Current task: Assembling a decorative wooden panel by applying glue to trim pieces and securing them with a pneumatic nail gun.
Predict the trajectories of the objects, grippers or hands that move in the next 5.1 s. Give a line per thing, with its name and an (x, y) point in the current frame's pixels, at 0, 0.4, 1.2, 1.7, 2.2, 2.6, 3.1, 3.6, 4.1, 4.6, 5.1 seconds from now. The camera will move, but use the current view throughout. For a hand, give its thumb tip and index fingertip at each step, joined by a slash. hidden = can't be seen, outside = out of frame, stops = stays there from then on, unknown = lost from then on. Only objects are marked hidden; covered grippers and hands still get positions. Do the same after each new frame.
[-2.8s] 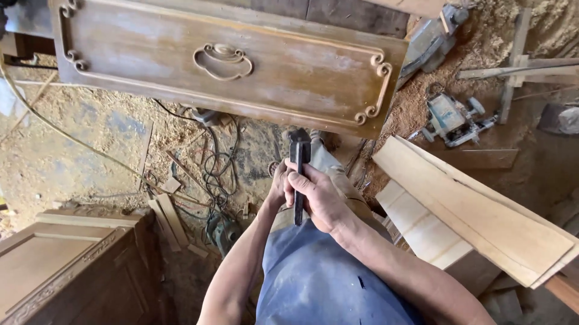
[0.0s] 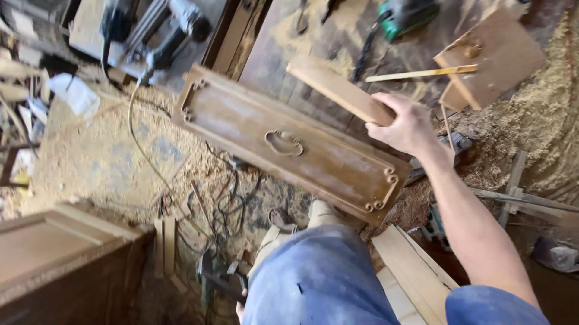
black metal hand tool: (223, 285) (227, 288) (215, 263) (266, 236) (261, 239) (249, 264) (246, 270) (232, 287) (233, 289) (231, 281) (233, 277)
thin light wooden strip: (342, 90) (299, 197) (310, 196) (307, 201) (309, 202) (335, 234) (325, 240) (286, 182) (292, 180) (305, 187) (310, 192)
left hand: (247, 307)/(255, 314) (239, 289)/(249, 292) (227, 271)/(230, 277) (266, 248)/(270, 246) (269, 250)/(275, 241) (255, 271)/(260, 261) (243, 286)/(246, 290) (231, 301)/(236, 307) (231, 303)/(237, 306) (229, 295)/(231, 302) (230, 292)/(236, 293)
right hand: (368, 129)/(371, 100) (303, 215)/(301, 190) (309, 215)/(311, 193) (307, 217)/(314, 199) (311, 218)/(316, 200) (332, 251)/(340, 228) (323, 254)/(324, 231) (283, 201)/(283, 180) (288, 199)/(289, 180) (301, 206)/(301, 187) (307, 211)/(308, 192)

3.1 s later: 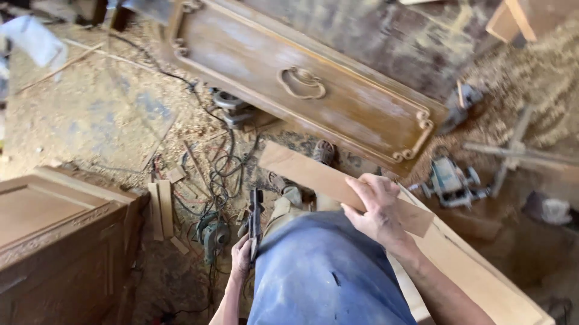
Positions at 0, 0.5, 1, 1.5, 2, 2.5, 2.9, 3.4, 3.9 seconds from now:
black metal hand tool: (254, 224) (240, 241) (240, 243) (238, 236) (240, 232) (238, 229) (241, 228) (246, 230) (247, 231)
thin light wooden strip: (345, 189) (298, 130) (303, 128) (318, 136) (325, 141) stops
left hand: (252, 239)/(255, 244) (239, 255)/(245, 260) (239, 256)/(245, 259) (237, 249)/(240, 255) (238, 247)/(244, 247) (236, 242)/(237, 238) (239, 242)/(242, 239) (243, 245)/(247, 245) (244, 245)/(249, 246)
right hand: (344, 203)/(348, 178) (298, 148)/(300, 123) (304, 146)/(306, 123) (318, 154)/(321, 132) (325, 159)/(329, 136) stops

